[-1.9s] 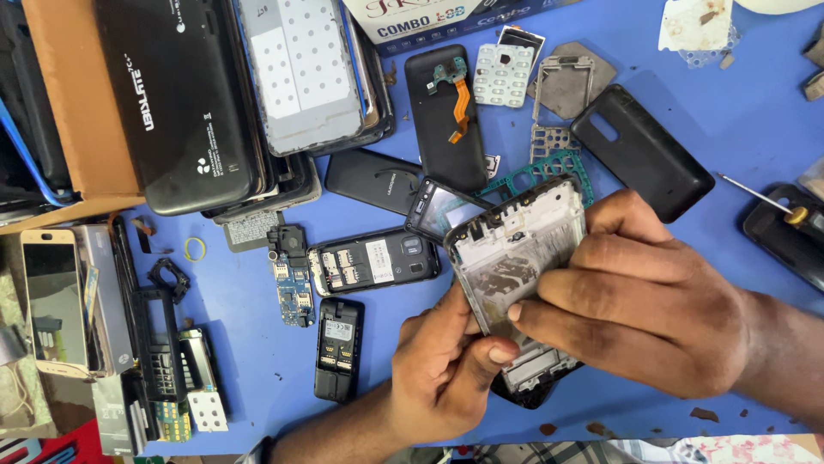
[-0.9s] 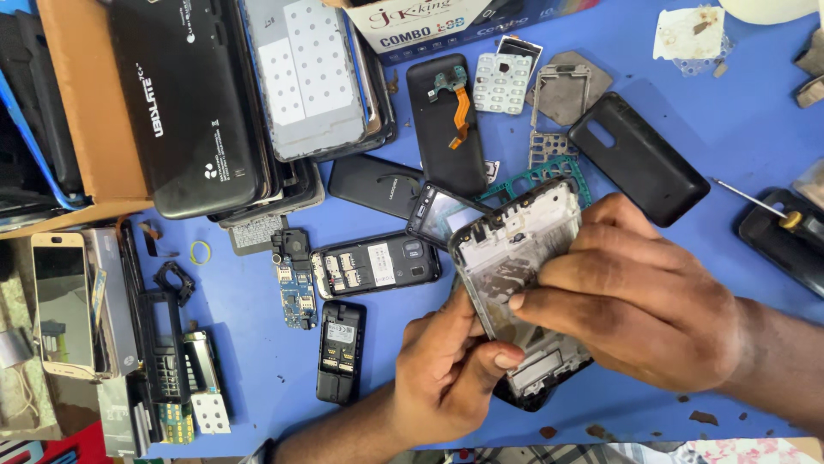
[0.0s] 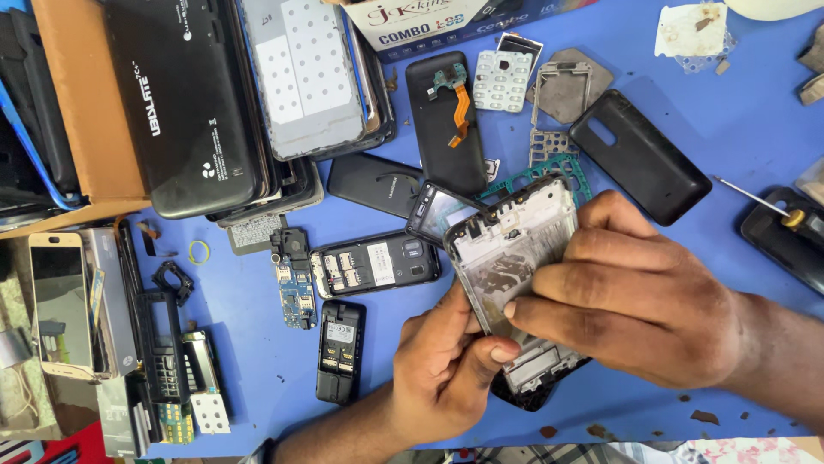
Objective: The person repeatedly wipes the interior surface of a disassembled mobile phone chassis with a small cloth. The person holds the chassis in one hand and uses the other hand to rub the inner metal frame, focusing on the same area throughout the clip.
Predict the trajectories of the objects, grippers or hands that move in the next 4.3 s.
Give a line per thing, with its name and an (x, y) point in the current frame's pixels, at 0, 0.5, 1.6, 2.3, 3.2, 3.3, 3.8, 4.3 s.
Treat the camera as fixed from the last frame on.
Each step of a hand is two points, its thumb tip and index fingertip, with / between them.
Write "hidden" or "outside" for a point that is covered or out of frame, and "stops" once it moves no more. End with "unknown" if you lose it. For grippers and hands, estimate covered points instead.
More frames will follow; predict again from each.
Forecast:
silver phone chassis with black rim: (529, 284) (527, 286) (537, 272) (545, 272) (544, 273) stops
left hand: (508, 345)/(489, 256) (509, 352)/(489, 260) (543, 377)/(525, 272) (524, 344)/(515, 254) (522, 347)/(512, 260) stops
right hand: (545, 338)/(524, 308) (542, 341)/(520, 307) (546, 288)/(541, 288) (556, 274)/(538, 275) (556, 277)/(537, 276) (550, 280)/(530, 276) (547, 293)/(531, 287) (557, 275)/(537, 277)

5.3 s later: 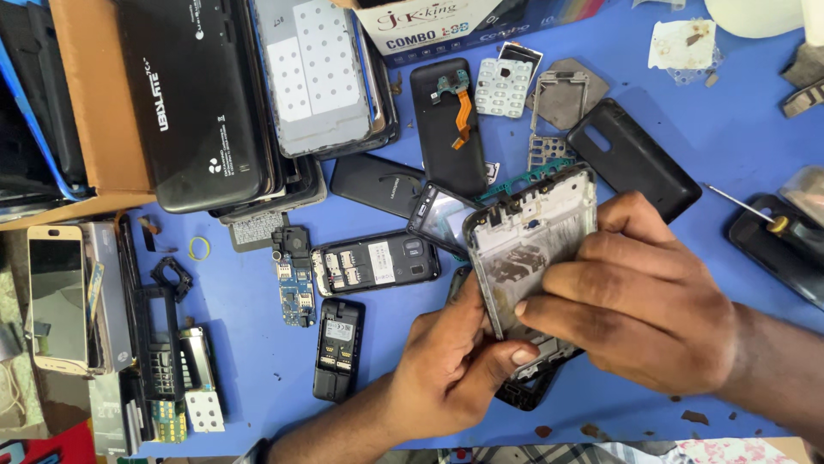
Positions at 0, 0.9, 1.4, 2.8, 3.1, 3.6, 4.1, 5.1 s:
silver phone chassis with black rim: (537, 268) (518, 245) (535, 253) (548, 272) stops
left hand: (524, 344)/(512, 258) (511, 328)/(488, 230) (512, 327)/(490, 230) (514, 331)/(500, 242) (516, 336)/(502, 250) (514, 331)/(501, 243) (515, 334)/(498, 245) (521, 333)/(498, 241)
right hand: (550, 318)/(535, 302) (570, 279)/(565, 287) (583, 252)/(595, 275) (551, 257)/(524, 268) (556, 274)/(529, 279) (566, 268)/(530, 270) (549, 284)/(524, 285) (553, 272)/(526, 276)

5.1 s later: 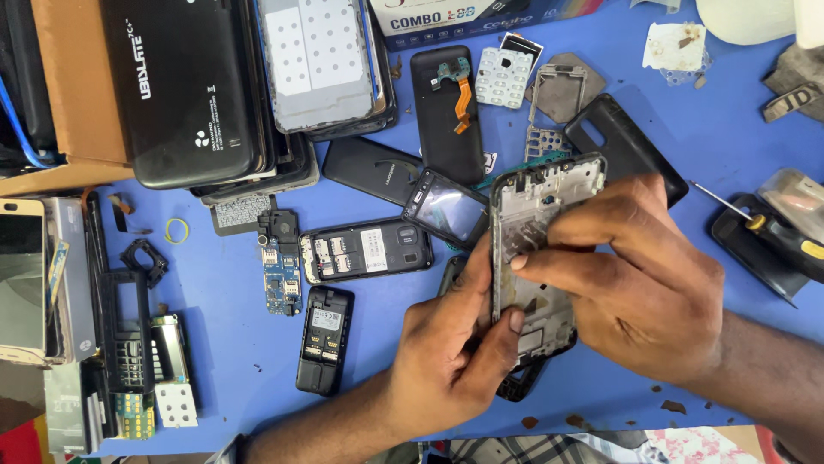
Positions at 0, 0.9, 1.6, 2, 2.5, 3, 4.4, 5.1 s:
left hand: (515, 319)/(495, 225) (509, 320)/(489, 227) (508, 320)/(489, 228) (512, 322)/(493, 233) (511, 325)/(491, 233) (510, 329)/(485, 243) (512, 323)/(490, 232) (506, 325)/(480, 234)
right hand: (550, 255)/(527, 257) (557, 255)/(530, 256) (558, 255)/(539, 263) (549, 273)/(532, 268) (551, 254)/(540, 263) (551, 290)/(532, 275) (547, 269)/(541, 270) (540, 313)/(520, 294)

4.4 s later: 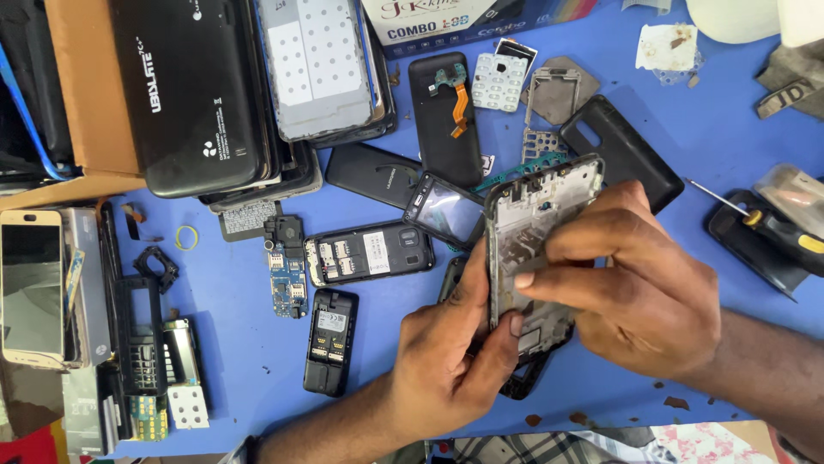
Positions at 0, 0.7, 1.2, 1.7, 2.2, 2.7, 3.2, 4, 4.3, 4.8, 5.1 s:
right hand: (542, 269)/(533, 270) (536, 311)/(514, 293) (536, 286)/(519, 279) (541, 299)/(517, 289) (536, 275)/(526, 273) (532, 307)/(522, 286) (541, 286)/(530, 277) (542, 295)/(521, 284) (539, 296)/(518, 287) (539, 302)/(517, 285) (538, 280)/(523, 275)

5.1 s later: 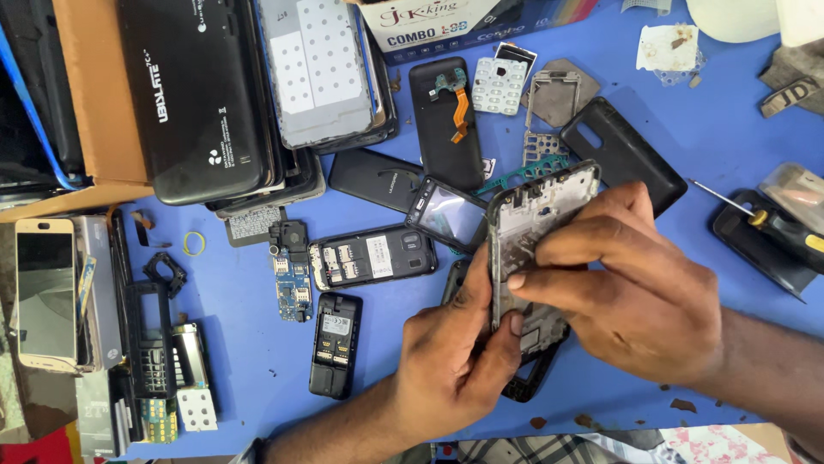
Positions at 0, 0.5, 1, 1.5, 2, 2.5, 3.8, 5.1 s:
right hand: (541, 281)/(526, 276) (539, 317)/(524, 298) (543, 318)/(522, 289) (535, 303)/(522, 290) (536, 319)/(521, 297) (534, 319)/(521, 297) (544, 331)/(525, 308) (549, 315)/(529, 294)

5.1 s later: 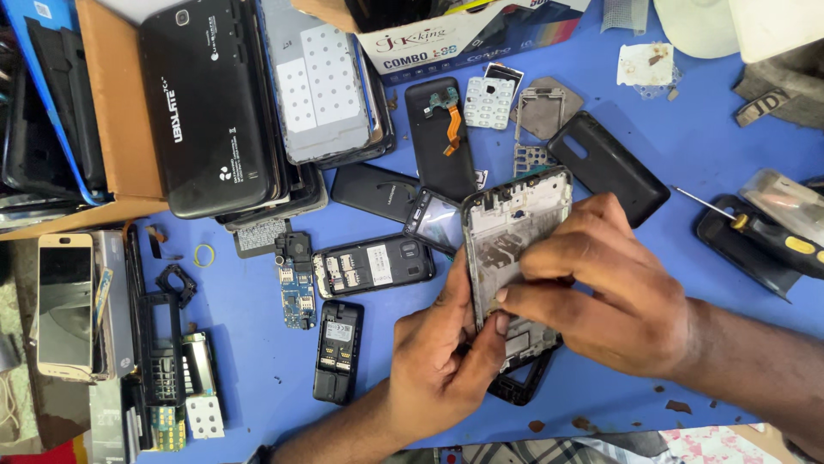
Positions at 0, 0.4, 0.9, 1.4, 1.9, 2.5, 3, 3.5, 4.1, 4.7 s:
silver phone chassis with black rim: (519, 268) (518, 269) (519, 269) (519, 267) (520, 266) (520, 264) (520, 262) (521, 258) (529, 251) (471, 215)
left hand: (498, 320)/(468, 237) (496, 320)/(467, 240) (497, 320)/(468, 238) (499, 322)/(467, 240) (500, 323)/(468, 240) (501, 325)/(467, 234) (509, 327)/(466, 230) (507, 322)/(466, 225) (519, 332)/(469, 219) (467, 284)/(436, 216)
right hand: (537, 314)/(515, 293) (532, 305)/(511, 290) (532, 301)/(508, 290) (526, 297)/(513, 283) (530, 291)/(517, 280) (534, 295)/(508, 281) (535, 325)/(511, 299) (525, 311)/(512, 290) (516, 281)/(516, 261) (526, 256)/(527, 242)

